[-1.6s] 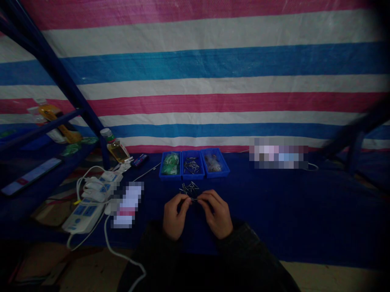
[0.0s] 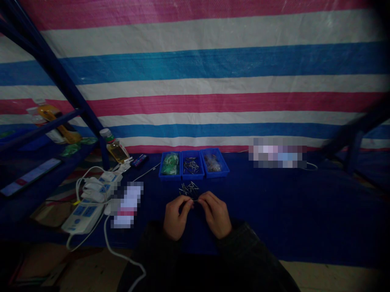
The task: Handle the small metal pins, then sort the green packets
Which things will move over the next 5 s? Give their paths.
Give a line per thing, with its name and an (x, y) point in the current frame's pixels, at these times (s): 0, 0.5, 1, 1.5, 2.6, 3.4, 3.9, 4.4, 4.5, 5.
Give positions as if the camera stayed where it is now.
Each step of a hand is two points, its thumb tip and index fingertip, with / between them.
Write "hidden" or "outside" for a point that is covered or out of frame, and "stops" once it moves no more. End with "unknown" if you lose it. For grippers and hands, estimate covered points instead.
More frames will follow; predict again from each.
small metal pin: (195, 201) (194, 200) (194, 202) (195, 202) (194, 200) (195, 201) (198, 180) hidden hidden hidden
left hand: (192, 201)/(194, 208) (190, 199)/(192, 206) (193, 201)/(195, 208) (194, 202)/(196, 210) (191, 199)/(193, 206) (192, 200)/(194, 208) (185, 195)/(187, 200) stops
right hand: (201, 199)/(197, 204) (202, 201)/(196, 201) (199, 202)/(194, 204) (198, 202)/(197, 209) (201, 201)/(195, 201) (201, 200)/(198, 204) (202, 179)/(199, 179) (202, 186)/(198, 187) (201, 189)/(197, 190) (202, 188)/(198, 190)

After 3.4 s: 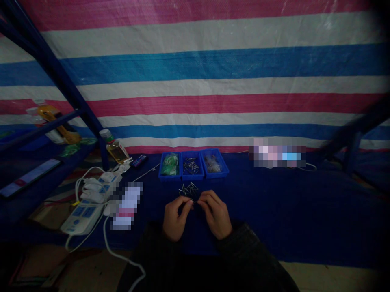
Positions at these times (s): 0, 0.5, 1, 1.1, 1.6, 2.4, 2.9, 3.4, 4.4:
small metal pin: (195, 202) (198, 181) hidden hidden hidden hidden hidden hidden hidden
left hand: (192, 201)/(194, 208) (184, 196)/(187, 201) (185, 196)/(188, 202) (185, 196)/(188, 202) (185, 196)/(188, 200) (193, 202)/(196, 204) stops
right hand: (201, 200)/(197, 204) (202, 180)/(199, 180) (202, 187)/(198, 188) (201, 190)/(197, 190) (202, 188)/(198, 191) (200, 203)/(194, 204) (198, 202)/(194, 204) (198, 200)/(200, 212) (200, 203)/(194, 206)

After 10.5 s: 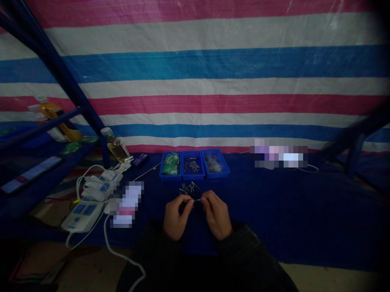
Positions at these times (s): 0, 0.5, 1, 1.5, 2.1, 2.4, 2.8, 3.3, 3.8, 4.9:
small metal pin: (197, 200) (196, 200) (195, 202) (196, 202) (196, 192) (195, 164) hidden hidden hidden hidden
left hand: (193, 201)/(194, 205) (192, 200)/(193, 205) (194, 203)/(196, 207) (194, 203)/(196, 208) (190, 199)/(192, 203) (190, 199)/(192, 203) (188, 197)/(190, 201) (187, 197)/(189, 199) (189, 198)/(190, 198) (197, 206)/(199, 207)
right hand: (204, 198)/(202, 205) (203, 198)/(202, 207) (202, 202)/(197, 206) (200, 201)/(197, 208) (203, 191)/(199, 193) (200, 165)/(197, 167) (204, 183)/(202, 185) (197, 197)/(199, 198) (203, 192)/(201, 195) (198, 203)/(194, 203)

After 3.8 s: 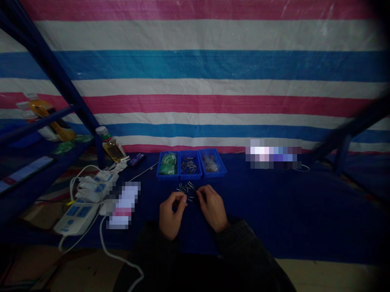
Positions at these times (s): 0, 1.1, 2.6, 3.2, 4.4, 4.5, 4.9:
left hand: (186, 198)/(187, 198) (194, 206)/(196, 207) (190, 200)/(192, 202) (190, 199)/(192, 202) (190, 200)/(192, 199) stops
right hand: (200, 192)/(198, 195) (195, 202)/(191, 203) (196, 201)/(192, 203) (195, 201)/(193, 197) (199, 197)/(197, 202) (198, 198)/(196, 200) (198, 199)/(194, 201)

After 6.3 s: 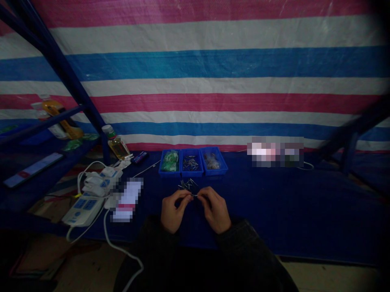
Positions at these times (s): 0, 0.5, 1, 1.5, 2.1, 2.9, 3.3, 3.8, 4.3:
left hand: (191, 196)/(193, 195) (193, 198)/(195, 203) (194, 198)/(196, 203) (191, 196)/(192, 199) (193, 197)/(196, 202) (191, 195)/(193, 200) (189, 195)/(191, 198) (193, 198)/(195, 202) (196, 201)/(197, 207)
right hand: (201, 196)/(197, 199) (199, 198)/(194, 201) (198, 196)/(197, 203) (201, 195)/(197, 198) (198, 198)/(193, 200) (199, 195)/(197, 198) (201, 196)/(196, 198) (199, 198)/(194, 200) (198, 196)/(200, 207)

